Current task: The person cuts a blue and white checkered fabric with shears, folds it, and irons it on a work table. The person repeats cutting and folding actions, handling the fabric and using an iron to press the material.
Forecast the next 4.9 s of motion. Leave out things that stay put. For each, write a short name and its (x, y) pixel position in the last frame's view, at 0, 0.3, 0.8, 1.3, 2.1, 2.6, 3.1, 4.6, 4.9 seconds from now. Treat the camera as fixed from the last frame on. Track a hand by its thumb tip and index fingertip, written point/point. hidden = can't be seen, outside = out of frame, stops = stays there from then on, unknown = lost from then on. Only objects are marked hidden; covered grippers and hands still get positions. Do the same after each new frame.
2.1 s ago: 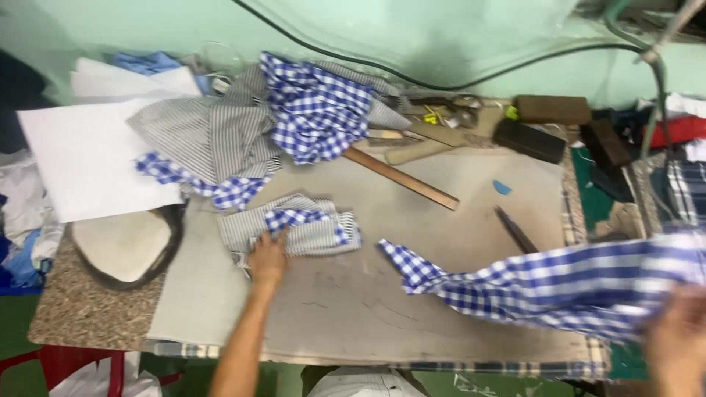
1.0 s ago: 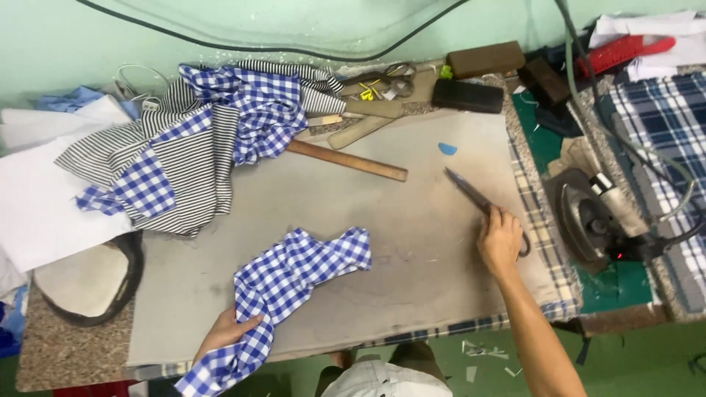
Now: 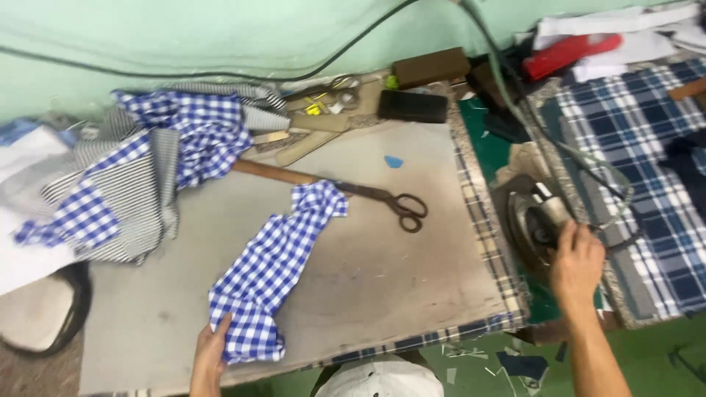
blue and white checkered fabric panel: (270, 270) (262, 295) (240, 329) (225, 342) (239, 363) outside (262, 374) (294, 310) (296, 315)
left hand: (234, 312)/(232, 315) (215, 346)/(221, 347) (208, 365)/(194, 351) (227, 361)/(213, 347) (254, 351)/(246, 347) outside (129, 330)/(125, 326) (250, 350)/(228, 332) (259, 367)/(239, 340)
right hand: (554, 247)/(571, 221) (558, 247)/(562, 222) (304, 256)/(312, 238) (287, 288)/(292, 288) (277, 324)/(276, 289) outside (387, 304)/(384, 300) (362, 346)/(369, 316) (364, 367)/(369, 334)

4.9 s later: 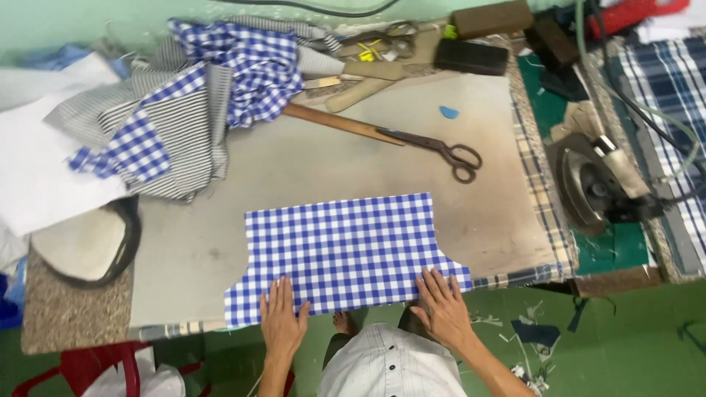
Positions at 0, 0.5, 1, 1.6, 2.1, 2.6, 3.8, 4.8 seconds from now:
blue and white checkered fabric panel: (344, 256) (342, 260) (351, 254) (345, 256) (348, 260) (346, 258) (324, 267) (346, 259)
steam iron with hose: (596, 185) (596, 185) (592, 189) (465, 233) (305, 264) (418, 231) (254, 226) (426, 206)
left hand: (309, 302)/(287, 277) (404, 268)/(386, 242) (445, 278)/(426, 249) (310, 276)/(286, 260) (261, 283)/(238, 263) (330, 239)/(309, 220) (259, 275)/(227, 266) (302, 228)/(278, 207)
right hand: (411, 306)/(417, 276) (583, 220)/(621, 198) (600, 158)/(611, 162) (447, 218)/(469, 216) (264, 268)/(287, 257) (395, 217)/(416, 217) (218, 225)/(242, 214) (413, 186)/(430, 190)

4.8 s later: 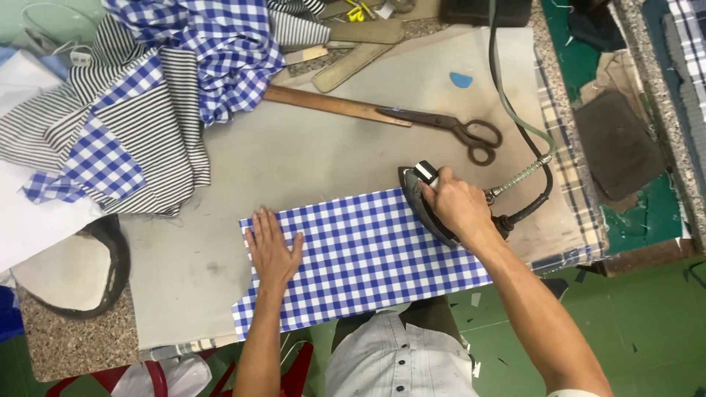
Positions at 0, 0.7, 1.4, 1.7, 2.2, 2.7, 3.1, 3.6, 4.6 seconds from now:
large dark metal shears: (447, 122) (447, 122) (447, 122) (446, 125) (483, 130) (448, 175) (414, 186) (409, 188) (387, 193)
steam iron with hose: (439, 206) (642, 147) (629, 140) stops
left hand: (302, 234)/(272, 213) (376, 243)/(342, 226) (337, 272)/(301, 267) (381, 248)/(355, 242) (443, 190)/(417, 198) (433, 205)/(433, 206) stops
right hand: (423, 188)/(443, 187) (638, 111)/(660, 120) (546, 176)/(530, 144) (488, 153)/(467, 126) (502, 139)/(486, 137) (476, 165)/(479, 178) (430, 186)/(420, 188) (425, 191)/(424, 189) (400, 198)/(407, 197)

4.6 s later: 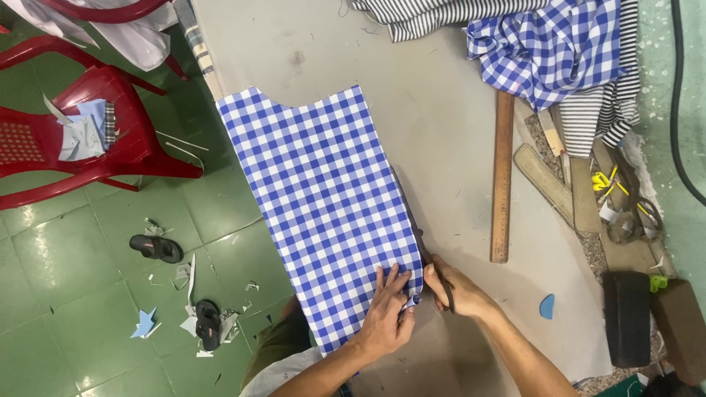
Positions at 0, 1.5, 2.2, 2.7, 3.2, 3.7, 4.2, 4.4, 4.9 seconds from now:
blue and white checkered fabric panel: (324, 215) (336, 220) (331, 220) (330, 218) (329, 217) (332, 216) (332, 218) stops
large dark metal shears: (424, 251) outside (304, 394) (318, 369) (339, 353) (357, 344) (370, 366) outside outside
left hand: (410, 306)/(408, 304) (406, 275)/(430, 258) (384, 329)/(414, 320) (390, 319)/(417, 316) (389, 315)/(418, 310) (388, 314)/(419, 308) (390, 315)/(420, 308) (401, 305)/(425, 295) (396, 277)/(393, 269)
right hand: (423, 269)/(413, 270) outside outside/(274, 384) (287, 380)/(280, 361) (313, 355)/(301, 339) (331, 344)/(314, 333) (352, 357)/(357, 353) (392, 389)/outside (419, 391)/outside

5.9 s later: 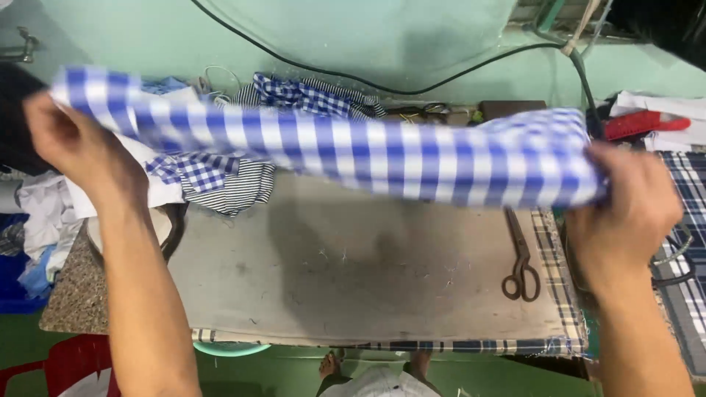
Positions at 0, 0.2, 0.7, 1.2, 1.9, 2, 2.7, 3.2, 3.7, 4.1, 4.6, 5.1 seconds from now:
blue and white checkered fabric panel: (342, 149) (367, 214) (354, 266) (355, 259) (349, 235) (349, 236) (352, 244) (351, 248) (357, 186) (343, 227) (330, 294) (329, 293)
left hand: (73, 97)/(82, 104) (156, 187)/(157, 193) (218, 319)/(219, 315) (225, 272)/(221, 272) (288, 295)/(282, 278) (288, 292)/(285, 278) (278, 296)/(277, 298) (282, 312)/(272, 291) (191, 186)/(201, 171) (217, 268)/(217, 251) (218, 344)/(221, 329) (328, 308)/(323, 299)
right hand: (582, 161)/(581, 154) (535, 248)/(517, 241) (484, 360)/(459, 352) (454, 259)/(442, 246) (443, 276)/(441, 266) (442, 273)/(441, 269) (451, 294)/(450, 294) (470, 289)/(460, 284) (494, 170)/(492, 167) (467, 279)/(463, 271) (453, 376)/(444, 357) (406, 311)/(411, 307)

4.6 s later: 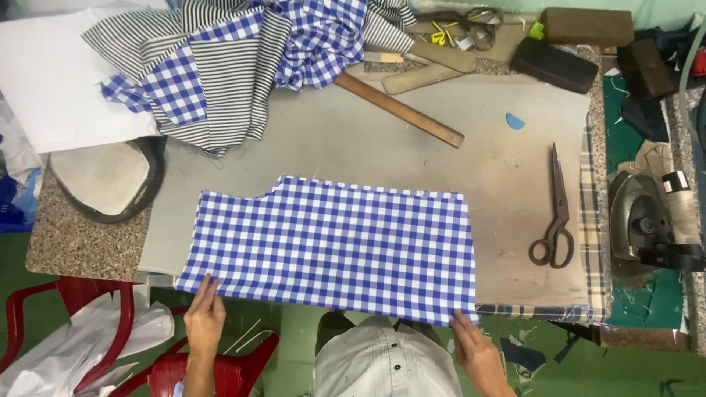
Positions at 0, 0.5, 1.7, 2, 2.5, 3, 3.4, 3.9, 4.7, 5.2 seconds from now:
left hand: (215, 296)/(217, 282) (332, 266)/(326, 255) (296, 218)/(281, 218) (292, 221)/(277, 219) (275, 224)/(259, 228) (278, 233)/(259, 229) (308, 237)/(295, 229) (321, 232)/(310, 221) (299, 212)/(286, 209) (312, 217)/(303, 206)
right hand: (459, 336)/(452, 319) (417, 273)/(423, 269) (418, 234)/(426, 226) (416, 238)/(423, 230) (414, 239)/(420, 231) (408, 241)/(415, 232) (431, 236)/(443, 234) (427, 224)/(441, 220) (414, 230)/(425, 225) (403, 231)/(413, 225)

